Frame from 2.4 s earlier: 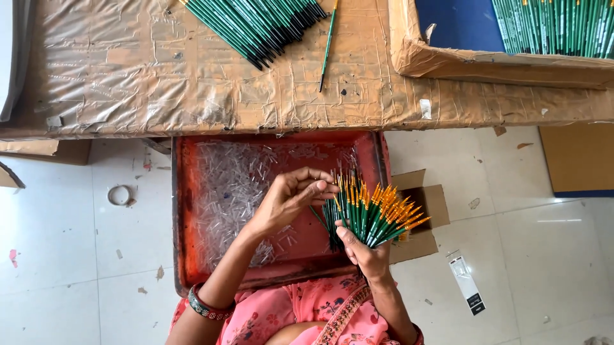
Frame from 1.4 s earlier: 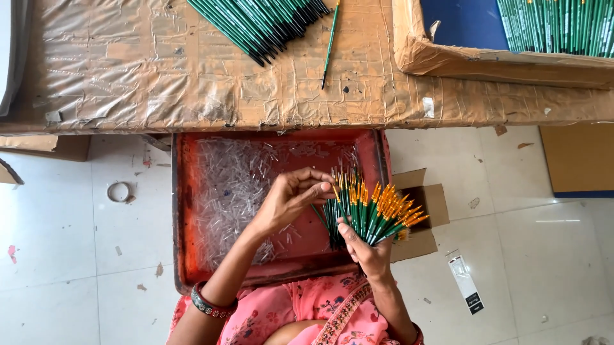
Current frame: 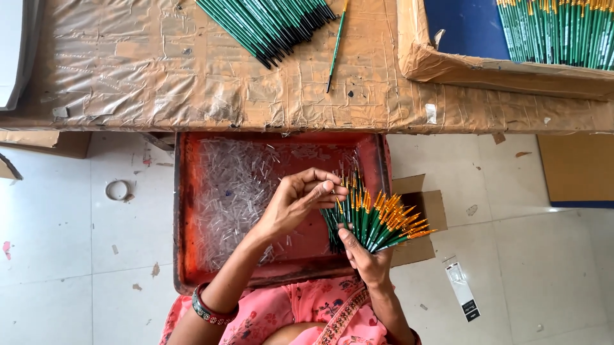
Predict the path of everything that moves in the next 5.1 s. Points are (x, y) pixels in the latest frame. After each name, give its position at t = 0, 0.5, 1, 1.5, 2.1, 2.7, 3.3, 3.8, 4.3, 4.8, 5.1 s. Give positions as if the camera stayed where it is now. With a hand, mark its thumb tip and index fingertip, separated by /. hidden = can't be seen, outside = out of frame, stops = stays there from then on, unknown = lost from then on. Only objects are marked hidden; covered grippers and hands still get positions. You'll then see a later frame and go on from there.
bunch of green paintbrushes with orange tips: (381, 228) (339, 217) (345, 203) (330, 203) (363, 202) (382, 221) (382, 225) (349, 213) (335, 210) (335, 208) (365, 200)
left hand: (325, 183)/(337, 181) (309, 187)/(299, 187) (272, 197)/(277, 194) (277, 188)/(276, 190) (302, 187)/(307, 176) (317, 177)/(329, 173) (319, 178)/(331, 171) (264, 171)/(272, 157) (263, 197)/(263, 191) (275, 194)/(277, 195) (265, 186)/(265, 186)
right hand: (346, 230)/(348, 227) (337, 219)/(340, 216) (331, 212)/(328, 217) (320, 220)/(314, 215) (338, 213)/(333, 216) (342, 229)/(346, 227) (343, 230)/(348, 228) (352, 218)/(357, 227) (322, 220)/(318, 226) (318, 221)/(315, 229) (346, 203)/(341, 209)

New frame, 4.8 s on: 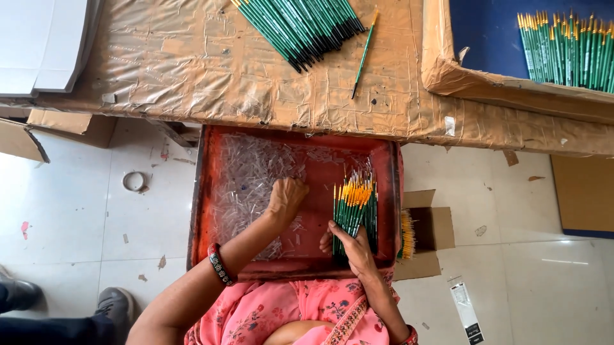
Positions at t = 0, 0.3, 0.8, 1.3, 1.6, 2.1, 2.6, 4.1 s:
bunch of green paintbrushes with orange tips: (350, 211) (382, 205) (395, 224) (396, 228) (371, 219) (396, 228) (365, 223) (384, 209)
left hand: (290, 194)/(292, 194) (282, 184)/(282, 184) (337, 181)/(344, 177) (346, 180)/(355, 180) (335, 179)/(340, 165) (346, 179)/(357, 176) (339, 183)/(342, 175) (285, 165)/(279, 161)
right hand: (332, 222)/(329, 230) (362, 207)/(357, 212) (359, 226)/(357, 224) (358, 229)/(358, 227) (358, 217)/(364, 217) (357, 232)/(358, 229) (353, 224)/(357, 222) (367, 210)/(370, 216)

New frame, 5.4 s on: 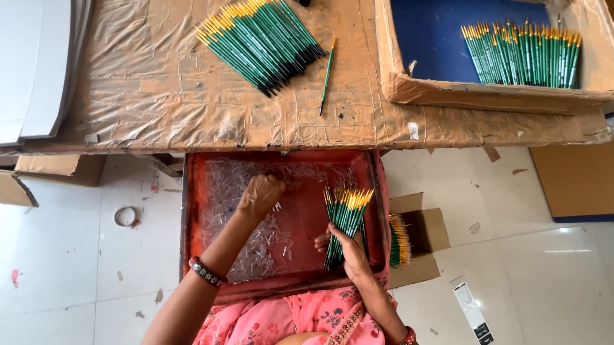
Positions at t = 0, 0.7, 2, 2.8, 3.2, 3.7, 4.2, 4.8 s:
bunch of green paintbrushes with orange tips: (347, 217) (370, 230) (374, 238) (372, 225) (374, 237) (336, 236) (347, 223) (336, 221)
left hand: (272, 188)/(273, 190) (316, 199)/(323, 195) (317, 193)/(327, 190) (316, 206)/(315, 200) (314, 193)/(326, 190) (313, 209)/(303, 212) (271, 225)/(257, 218) (268, 213)/(269, 215)
right hand: (331, 224)/(325, 232) (340, 234)/(339, 237) (338, 244)/(340, 242) (347, 228)/(345, 222) (340, 245)/(343, 240) (331, 241)/(332, 237) (334, 229)/(330, 232) (319, 235)/(317, 244)

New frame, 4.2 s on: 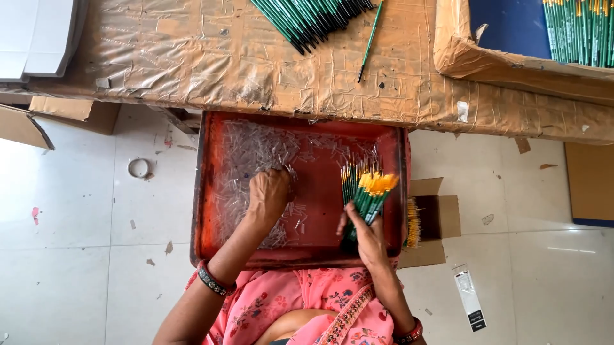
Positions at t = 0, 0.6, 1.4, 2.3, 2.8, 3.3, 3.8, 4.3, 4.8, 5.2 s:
bunch of green paintbrushes with orange tips: (369, 200) (358, 197) (398, 212) (390, 208) (399, 222) (366, 210) (385, 204) (396, 204) (393, 212) (400, 220)
left hand: (288, 193)/(273, 184) (285, 180)/(285, 182) (343, 177)/(350, 171) (334, 186)/(335, 171) (344, 175)/(355, 172) (324, 197)/(320, 194) (305, 222)/(305, 221) (300, 211)/(298, 210) (334, 187)/(338, 179) (342, 170)/(353, 167)
right hand: (355, 206)/(350, 208) (339, 210)/(335, 218) (359, 217)/(359, 218) (366, 208)/(367, 197) (360, 228)/(364, 224) (363, 218)/(366, 214) (367, 210)/(365, 203) (375, 208)/(370, 203) (359, 216)/(355, 216) (359, 222)/(364, 220)

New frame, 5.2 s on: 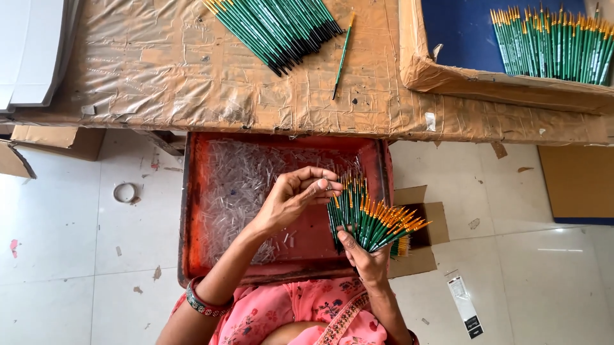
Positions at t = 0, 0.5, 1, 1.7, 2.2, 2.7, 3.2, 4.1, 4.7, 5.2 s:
bunch of green paintbrushes with orange tips: (383, 228) (367, 212) (380, 227) (375, 216) (381, 226) (351, 221) (365, 207) (381, 204) (384, 224) (353, 218)
left hand: (323, 182)/(335, 179) (317, 198)/(315, 184) (322, 185)/(334, 183) (321, 199)/(320, 189) (324, 183)/(336, 180) (319, 188)/(312, 189) (282, 184)/(282, 187) (295, 182)/(298, 179) (328, 185)/(339, 179) (330, 192)/(332, 183)
right hand: (344, 232)/(349, 230) (350, 217)/(353, 211) (345, 234)/(348, 231) (350, 220)/(348, 211) (345, 234)/(350, 229) (343, 223)/(342, 220) (348, 216)/(342, 217) (365, 208)/(355, 209) (345, 231)/(345, 232) (341, 221)/(343, 223)

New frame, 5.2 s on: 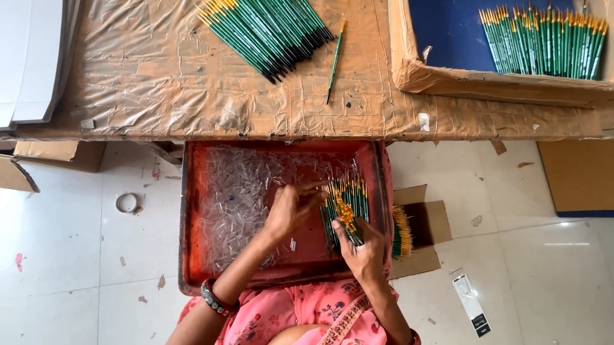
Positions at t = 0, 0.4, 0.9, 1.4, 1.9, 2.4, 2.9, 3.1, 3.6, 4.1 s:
bunch of green paintbrushes with orange tips: (348, 220) (371, 220) (372, 228) (371, 217) (378, 229) (355, 222) (374, 226) (373, 227) (372, 209) (366, 211)
left hand: (324, 196)/(326, 187) (323, 193)/(335, 189) (328, 196)/(332, 196) (319, 206)/(318, 197) (321, 189)/(334, 187) (317, 196)/(315, 185) (318, 192)/(329, 189) (322, 197)/(330, 196) (275, 208)/(273, 205) (267, 242)/(270, 240)
right hand: (337, 225)/(339, 226) (340, 229)/(339, 231) (337, 233)/(344, 237) (349, 221)/(345, 215) (342, 237)/(346, 237) (339, 223)/(343, 221) (339, 236)/(342, 235) (340, 236)/(341, 234) (362, 216)/(368, 209) (348, 221)/(342, 222)

